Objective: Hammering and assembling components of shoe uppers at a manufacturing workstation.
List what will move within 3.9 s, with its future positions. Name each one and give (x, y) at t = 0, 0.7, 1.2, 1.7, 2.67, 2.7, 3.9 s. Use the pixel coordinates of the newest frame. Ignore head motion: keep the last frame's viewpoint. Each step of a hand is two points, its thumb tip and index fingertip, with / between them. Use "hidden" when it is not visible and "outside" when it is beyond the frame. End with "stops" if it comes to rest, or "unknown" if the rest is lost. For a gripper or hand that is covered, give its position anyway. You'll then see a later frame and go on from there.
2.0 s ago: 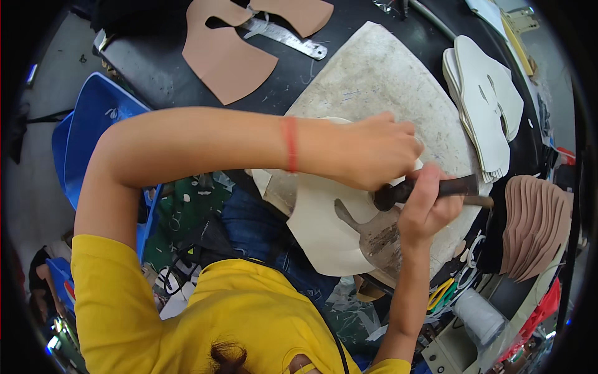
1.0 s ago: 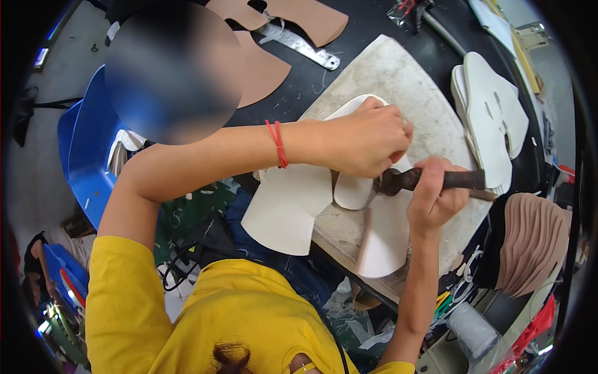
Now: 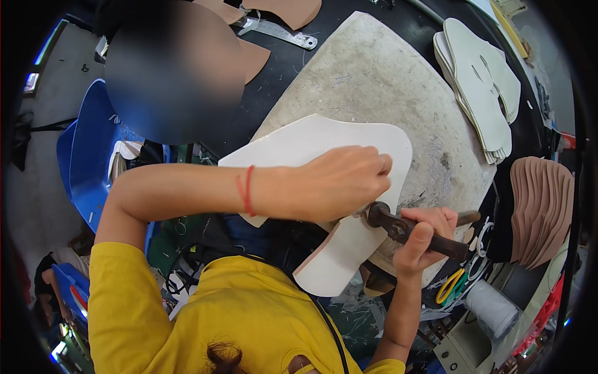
metal hammer with wooden handle: (428, 237) (434, 245) (441, 213) (434, 219) (424, 206) (423, 215) (423, 211)
white and tan shoe upper: (341, 182) (348, 169) (367, 173) (360, 169) (349, 162) (350, 164) (367, 168)
left hand: (359, 195)/(373, 187) (365, 192)/(369, 187) (379, 195)/(377, 191) (357, 186)/(368, 180) (347, 179)/(352, 177) stops
right hand: (416, 224)/(406, 219) (413, 224)/(413, 231) (422, 213)/(417, 219) (421, 202)/(415, 210) (398, 180)/(398, 190) (397, 176)/(397, 187) (413, 195)/(405, 201)

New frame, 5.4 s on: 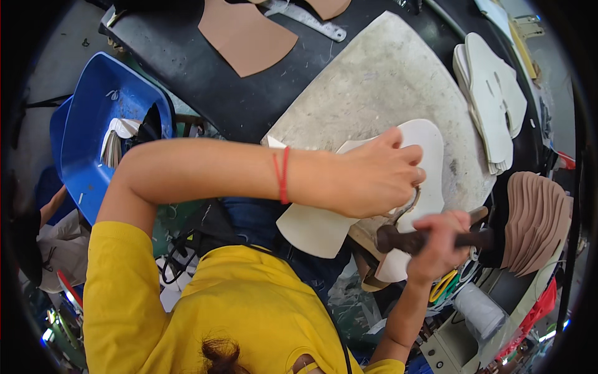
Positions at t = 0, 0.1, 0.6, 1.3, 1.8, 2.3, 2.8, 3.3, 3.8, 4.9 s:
metal hammer with wooden handle: (439, 239) (437, 216) (433, 225) (442, 205) (448, 218) (450, 193) (454, 215) (447, 175) (455, 215) (462, 194)
white and tan shoe upper: (388, 192) (389, 189) (386, 183) (380, 183) (386, 199) (383, 197) (388, 186) (371, 176) (392, 188) (392, 194)
left hand: (384, 195)/(384, 195) (383, 194)/(383, 193) (395, 183)/(391, 183) (394, 164)/(395, 162) (405, 180)/(405, 174) (398, 171)/(401, 168) (400, 166)/(402, 164) (396, 165)/(405, 155) (410, 182)/(412, 181) (396, 177)/(411, 171)
right hand: (437, 216)/(419, 221) (438, 218)/(420, 220) (420, 215)/(412, 218) (438, 184)/(424, 195) (442, 201)/(430, 206) (451, 175)/(432, 183) (449, 182)/(437, 194) (447, 165)/(438, 169) (458, 196)/(444, 203) (451, 182)/(441, 188)

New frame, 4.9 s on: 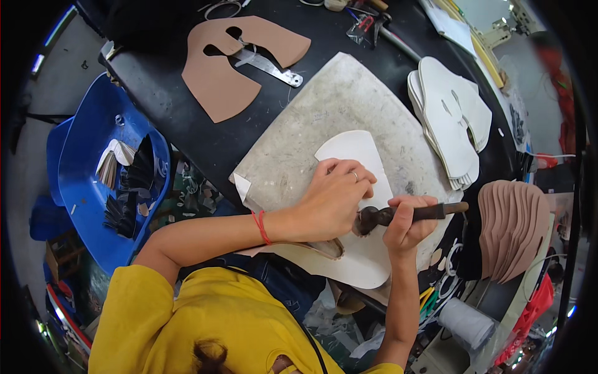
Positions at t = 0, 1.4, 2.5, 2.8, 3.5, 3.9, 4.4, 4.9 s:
metal hammer with wooden handle: (416, 213) (401, 225) (384, 217) (364, 205) (438, 259) (441, 268) (429, 273) (431, 269)
white and tan shoe upper: (350, 220) (368, 233) (350, 234) (347, 232) (343, 190) (243, 50) (234, 63) (234, 63)
white and tan shoe upper: (454, 112) (454, 112) (454, 112) (454, 112) (454, 112) (454, 112) (454, 119) (477, 112)
left hand: (353, 204)/(367, 197) (343, 214)/(345, 211) (314, 197)/(316, 191) (307, 184)/(319, 180) (378, 214)/(420, 175) (210, 28)/(214, 10) (443, 81)/(434, 61) (456, 42)/(465, 45)
right hand: (403, 203)/(396, 210) (390, 214)/(380, 222) (367, 209)/(364, 216) (345, 199)/(346, 209) (453, 253)/(447, 248) (455, 260)/(442, 258) (434, 266)/(428, 263) (436, 259)/(429, 256)

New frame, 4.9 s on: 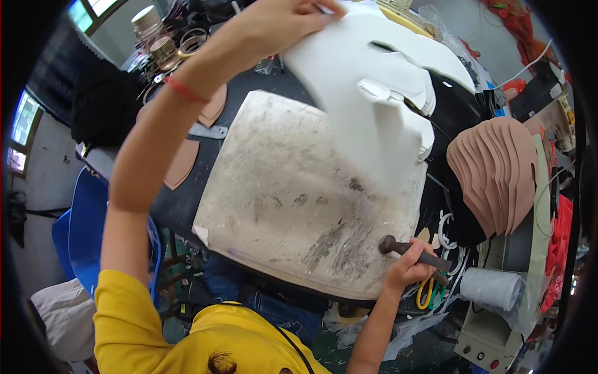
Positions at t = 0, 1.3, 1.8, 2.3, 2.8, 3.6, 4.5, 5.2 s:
metal hammer with wooden handle: (418, 254) (355, 255) (338, 217) (336, 232) (310, 214) (294, 192) (320, 250) (325, 251)
white and tan shoe upper: (374, 79) (256, 221) (253, 223) (256, 223) (258, 224) (252, 226) (274, 238) (268, 235)
left hand: (323, 27)/(338, 24) (304, 228)/(308, 222) (289, 225)/(292, 219) (273, 215)/(283, 209) (260, 204)/(268, 198) (262, 199)/(264, 196) (292, 232)/(306, 223) (277, 239)/(284, 226)
right hand: (418, 242)/(411, 242) (342, 245)/(341, 253) (320, 215)/(323, 222) (310, 215)/(315, 225) (291, 205)/(295, 212) (275, 177)/(287, 195) (306, 246)/(318, 250) (305, 241)/(310, 244)

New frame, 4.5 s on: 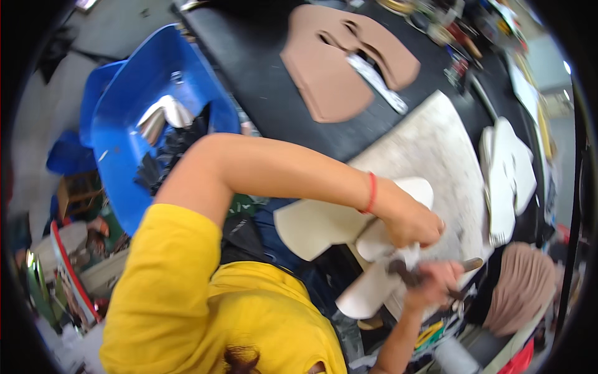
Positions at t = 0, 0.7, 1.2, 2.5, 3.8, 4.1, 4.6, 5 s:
metal hammer with wooden handle: (430, 279) (430, 281) (437, 277) (442, 295) (440, 269) (441, 260) (443, 288) (441, 271)
white and tan shoe upper: (369, 229) (378, 229) (372, 225) (408, 242) (403, 237) (402, 236) (405, 241) (407, 244)
left hand: (403, 243)/(417, 242) (390, 242)/(403, 235) (398, 227)/(403, 222) (403, 263)/(407, 257) (399, 249)/(401, 249) (400, 246)/(404, 246) (409, 246)/(408, 242) (404, 241)/(404, 241)
right hand: (426, 271)/(422, 275) (425, 266)/(418, 266) (429, 253)/(427, 260) (441, 290)/(432, 286) (432, 257)/(425, 261) (436, 245)/(425, 256) (448, 266)/(434, 267) (442, 263)/(429, 265)

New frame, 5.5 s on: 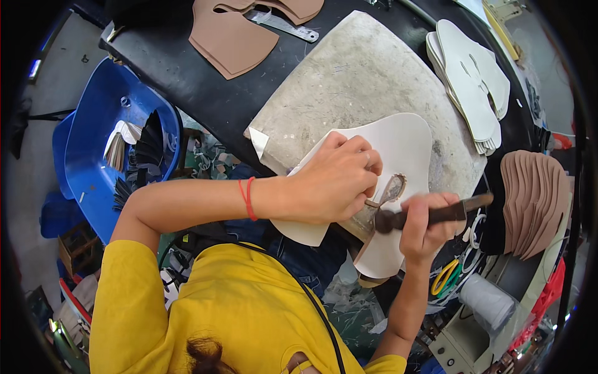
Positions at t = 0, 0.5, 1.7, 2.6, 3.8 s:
metal hammer with wooden handle: (430, 216) (417, 197) (428, 219) (431, 205) (439, 160)
white and tan shoe upper: (378, 182) (371, 181) (376, 183) (370, 188) (372, 167)
left hand: (356, 196)/(365, 192) (360, 194)/(363, 191) (387, 173)/(386, 167) (382, 172)/(391, 164) (385, 158)/(393, 153)
right hand: (411, 201)/(409, 213) (392, 183)/(397, 199) (424, 193)/(408, 202) (426, 191)/(415, 198) (430, 153)/(425, 158)

